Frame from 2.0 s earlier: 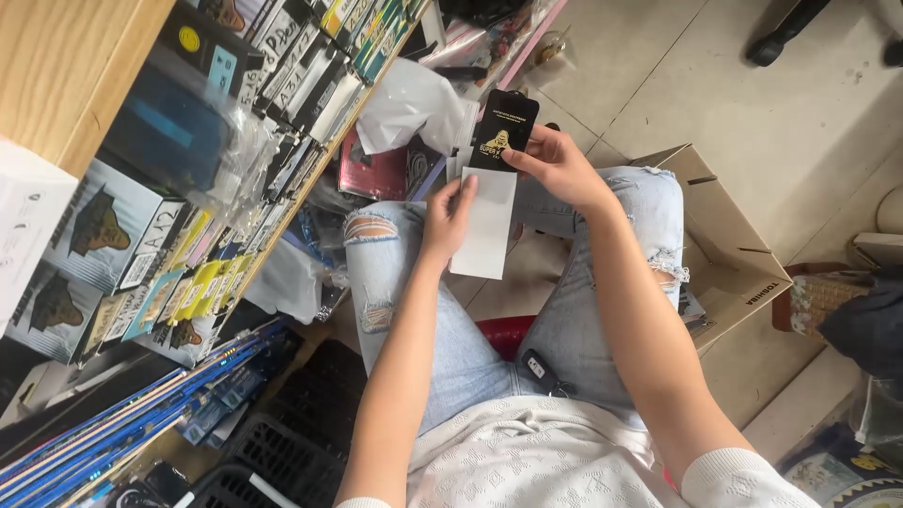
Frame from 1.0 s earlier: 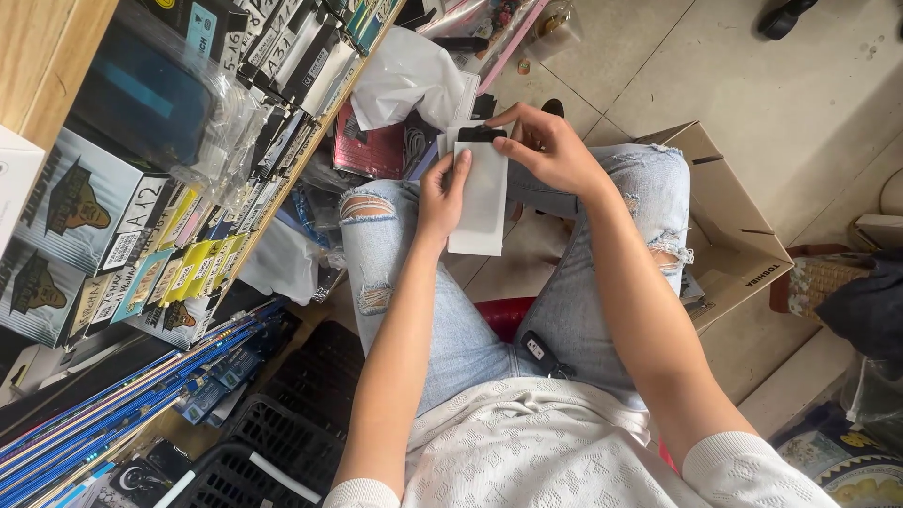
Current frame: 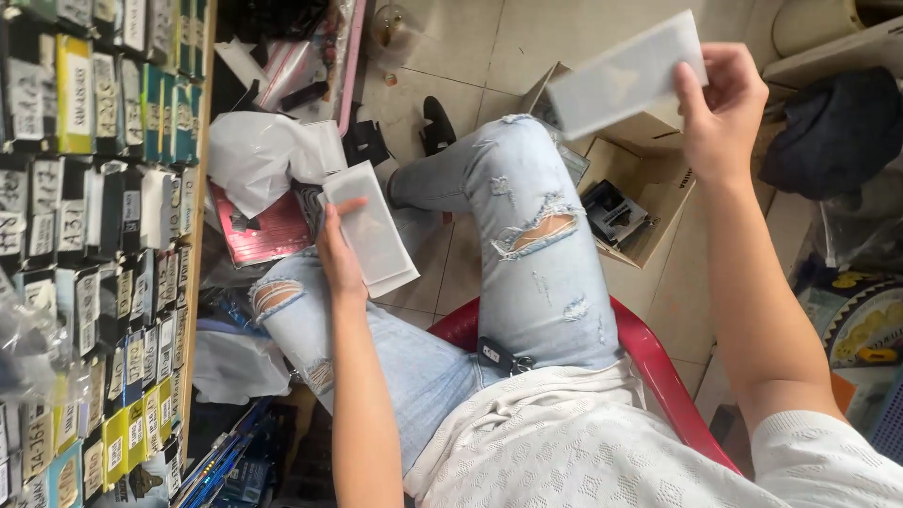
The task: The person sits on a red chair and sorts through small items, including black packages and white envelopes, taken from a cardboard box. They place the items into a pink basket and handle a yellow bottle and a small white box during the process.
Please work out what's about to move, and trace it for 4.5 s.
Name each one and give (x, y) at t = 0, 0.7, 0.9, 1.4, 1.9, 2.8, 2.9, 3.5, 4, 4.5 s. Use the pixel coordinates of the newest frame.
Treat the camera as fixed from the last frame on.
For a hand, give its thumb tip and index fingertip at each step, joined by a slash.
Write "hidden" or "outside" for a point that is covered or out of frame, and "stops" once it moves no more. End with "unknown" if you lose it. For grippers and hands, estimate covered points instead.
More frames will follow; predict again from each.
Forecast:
white translucent sleeve: (625, 75) (625, 161) (621, 153) (629, 146) (625, 149) (619, 154) stops
stack of white sleeves: (370, 229) (383, 228) (383, 226) (384, 229) (381, 233) (367, 230) (369, 243) (383, 268) stops
left hand: (327, 207)/(364, 200) (347, 205)/(381, 200) (350, 202)/(383, 198) (353, 203)/(387, 200) (363, 216)/(367, 194) (345, 203)/(324, 183) (343, 205)/(317, 182) (331, 206)/(328, 181) (342, 199)/(362, 194) (339, 198)/(358, 209)
right hand: (679, 63)/(689, 63) (637, 163)/(642, 158) (633, 155)/(636, 150) (645, 160)/(653, 151) (566, 73)/(564, 60) (343, 163)/(338, 152) (340, 157)/(337, 148) (333, 162)/(334, 160) (340, 146)/(346, 153) (339, 156)/(336, 156)

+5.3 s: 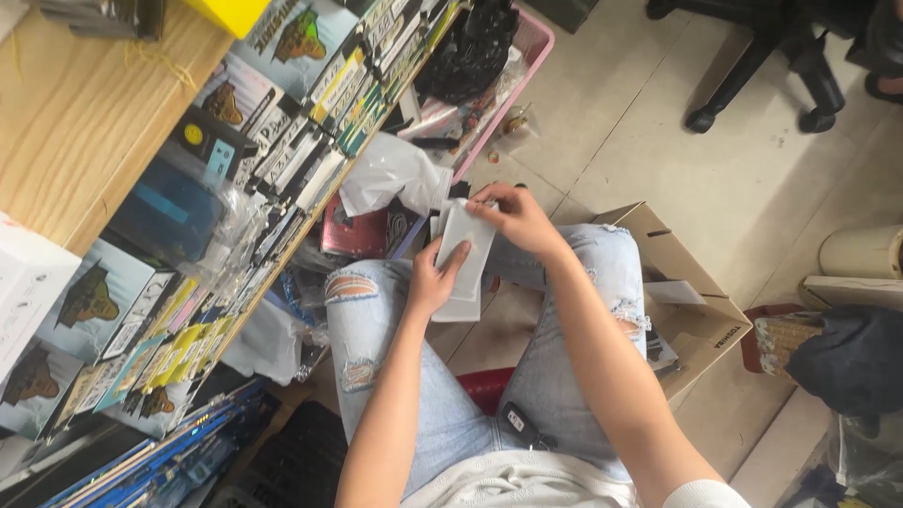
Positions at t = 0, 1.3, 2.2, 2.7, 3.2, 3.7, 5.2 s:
white translucent sleeve: (467, 250) (463, 238) (453, 244) (449, 245) (444, 242) (433, 235) (443, 242)
black screen protector with gold logo: hidden (481, 182) (476, 198) (469, 198) (466, 196) (456, 193) (464, 198)
left hand: (475, 237)/(471, 251) (466, 236)/(466, 249) (455, 242)/(453, 263) (449, 240)/(454, 249) (448, 232)/(451, 247) (442, 230)/(447, 247) (451, 232)/(454, 247)
right hand: (465, 208)/(464, 206) (473, 191)/(484, 204) (484, 185)/(487, 197) (467, 203)/(460, 162) (454, 221)/(434, 205) (449, 235)/(429, 213) (472, 194)/(477, 147)

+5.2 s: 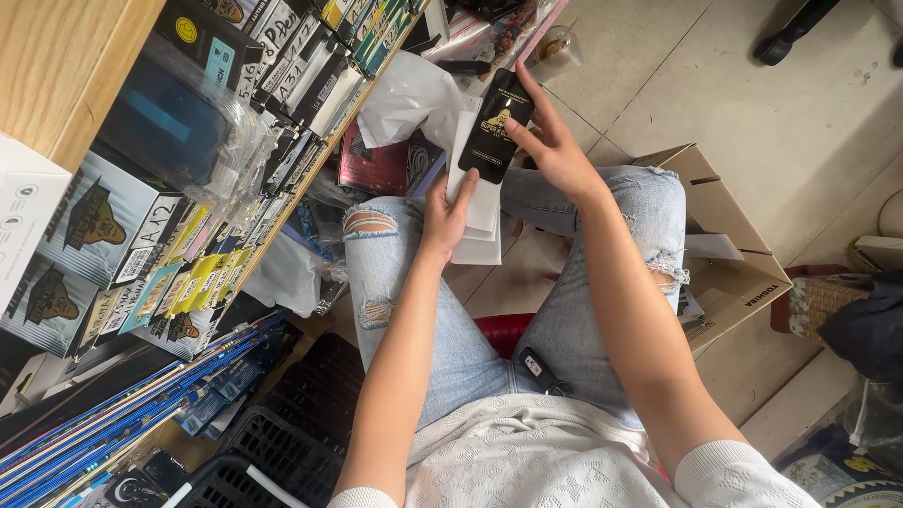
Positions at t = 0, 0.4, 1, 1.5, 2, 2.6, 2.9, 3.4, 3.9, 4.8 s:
stack of white sleeves: (477, 243) (477, 234) (477, 241) (475, 232) (478, 242) (475, 234) (477, 242) (477, 238) (480, 237) (503, 275)
white translucent sleeve: (470, 176) (457, 170) (466, 173) (456, 169) (468, 176) (456, 172) (468, 177) (458, 168) (466, 163) (472, 214)
black screen protector with gold logo: (497, 126) (480, 117) (492, 124) (474, 116) (492, 125) (473, 117) (493, 125) (489, 123) (503, 128) (508, 171)
left hand: (479, 164)/(481, 183) (464, 163)/(470, 180) (470, 172)/(476, 170) (457, 167)/(463, 171) (471, 172)/(477, 168) (459, 164)/(465, 174) (474, 164)/(478, 182) (468, 165)/(474, 181) (476, 174)/(481, 182) (485, 218)/(488, 210)
right hand: (506, 121)/(516, 63) (477, 182)/(457, 161) (506, 128)/(508, 75) (486, 166)/(461, 163) (525, 106)/(516, 73) (480, 166)/(468, 168) (521, 109)/(516, 71) (478, 174)/(457, 162) (494, 147)/(483, 120) (499, 228)/(472, 215)

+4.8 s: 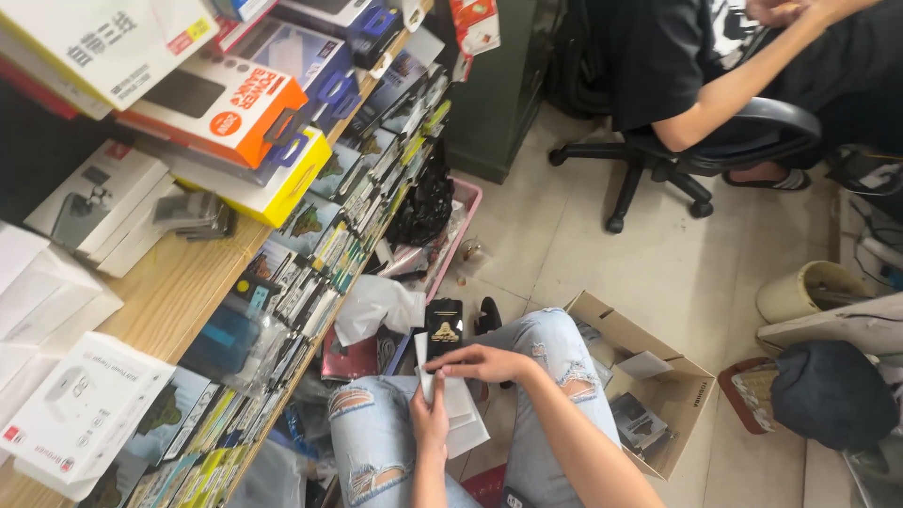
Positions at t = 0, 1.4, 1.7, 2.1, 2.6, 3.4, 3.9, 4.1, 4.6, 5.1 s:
stack of white sleeves: (466, 421) (442, 426) (442, 423) (447, 419) (444, 418) (445, 412) (442, 411) (448, 420) stops
white translucent sleeve: (429, 374) (412, 374) (411, 369) (412, 372) (420, 369) stops
left hand: (438, 373)/(442, 369) (420, 370)/(425, 371) (419, 371)/(423, 377) (424, 370)/(427, 368) (424, 361)/(435, 375) (428, 368)/(438, 369) (422, 361)/(431, 372) (433, 367)/(440, 381) stops
right hand: (444, 372)/(424, 370) (448, 344)/(428, 324) (446, 348)/(426, 337) (445, 342)/(428, 316) (442, 321)/(439, 283) (443, 324)/(436, 291) (434, 375)/(415, 362) (438, 341)/(424, 315) (432, 373)/(415, 364) (437, 349)/(422, 324)

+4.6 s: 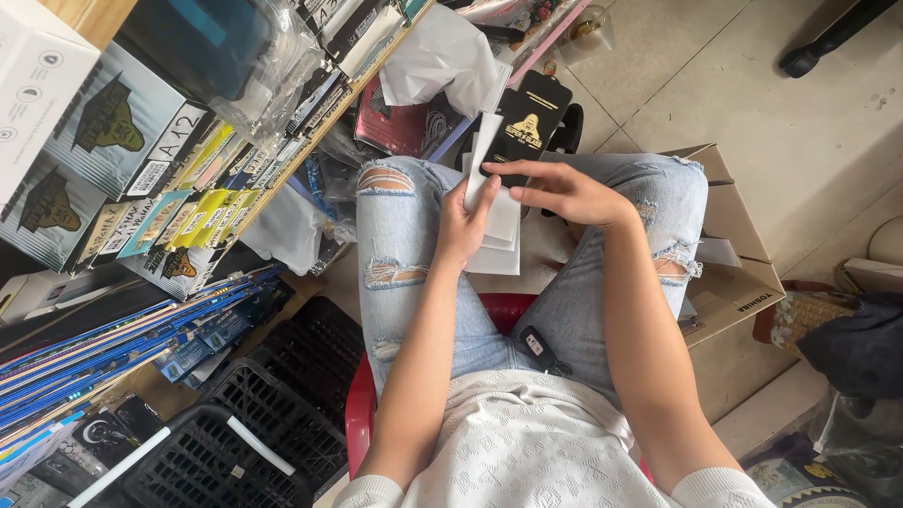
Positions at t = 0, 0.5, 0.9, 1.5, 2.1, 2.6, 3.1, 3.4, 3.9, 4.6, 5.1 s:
stack of white sleeves: (497, 240) (497, 247) (497, 248) (500, 248) (490, 151) (483, 154) (487, 153) (489, 151) (498, 200) stops
white translucent sleeve: (485, 168) (490, 171) (489, 172) (510, 189) (504, 212) (511, 214) (514, 217) (515, 213) (704, 122) (724, 263) (714, 255)
black screen protector with gold logo: (526, 130) (527, 130) (525, 129) (549, 126) (570, 100) (552, 120) (535, 141) hidden hidden hidden hidden
left hand: (498, 178)/(499, 195) (497, 179)/(500, 197) (498, 179)/(501, 194) (498, 182)/(506, 199) (496, 181)/(500, 179) (499, 183)/(507, 185) (504, 183)/(513, 183) (493, 176)/(501, 176) (472, 171)/(506, 174) (483, 173)/(509, 177) (482, 173)/(506, 178)
right hand: (507, 193)/(485, 171) (524, 164)/(516, 120) (557, 134)/(574, 85) (555, 129)/(547, 111) (577, 110)/(577, 98) (560, 124)/(553, 110) (539, 149)/(560, 95) (518, 181)/(516, 160) (761, 128)/(765, 119) (720, 274)/(721, 271) (711, 268)/(713, 266)

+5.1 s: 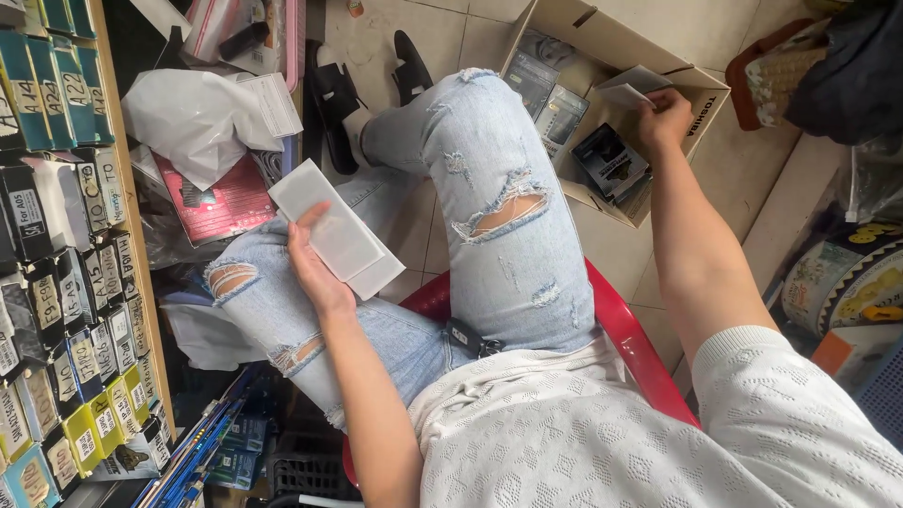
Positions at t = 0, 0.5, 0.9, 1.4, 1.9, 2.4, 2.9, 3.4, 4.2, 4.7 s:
stack of white sleeves: (336, 230) (340, 232) (339, 229) (338, 280) (358, 286) stops
white translucent sleeve: hidden hidden hidden (303, 228) (308, 228) (323, 224) (314, 227) (313, 238) stops
black screen protector with gold logo: hidden hidden hidden hidden hidden hidden (286, 127) (275, 172) stops
left hand: (289, 227)/(326, 205) (301, 222)/(334, 197) (320, 226)/(321, 201) (298, 235)/(285, 215) (300, 231)/(315, 208) (306, 236)/(321, 208) (300, 234)/(319, 216) (286, 235)/(304, 213) stops
right hand: (644, 102)/(644, 99) (632, 109)/(675, 97) (582, 37)/(581, 30) (266, 171)/(270, 169) (271, 184)/(280, 180) (303, 166)/(297, 171) (300, 111)/(333, 127) (283, 153)/(293, 153) (270, 156)/(247, 105) (280, 213)/(257, 196)

